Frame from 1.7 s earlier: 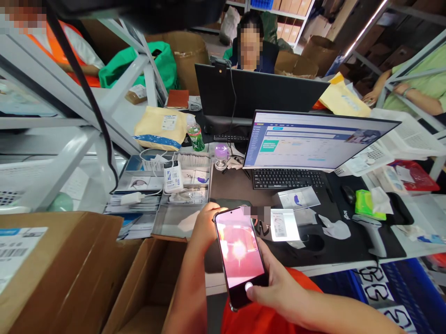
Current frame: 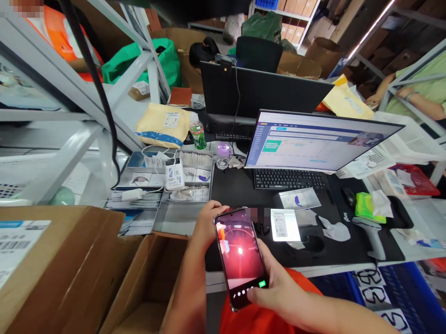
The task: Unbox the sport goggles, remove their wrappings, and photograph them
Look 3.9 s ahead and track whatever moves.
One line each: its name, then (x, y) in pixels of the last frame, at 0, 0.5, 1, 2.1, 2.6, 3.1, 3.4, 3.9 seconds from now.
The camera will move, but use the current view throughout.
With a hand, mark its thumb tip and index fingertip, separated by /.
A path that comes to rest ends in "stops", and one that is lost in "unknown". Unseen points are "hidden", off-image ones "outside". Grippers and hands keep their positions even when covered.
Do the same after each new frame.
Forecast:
black smartphone: (241, 259) (246, 252) (247, 250) (266, 223) (270, 219) (259, 228) (258, 225) (262, 224)
sport goggles with red mirrored lens: (261, 225) (262, 224) (263, 223) (248, 227) (247, 224) (234, 216) stops
right hand: (246, 298)/(241, 242) (243, 292)/(245, 237) (251, 273)/(249, 233) (268, 234)/(266, 212) (272, 228)/(270, 208) (270, 252)/(259, 214) (264, 255)/(259, 214) (274, 248)/(262, 208)

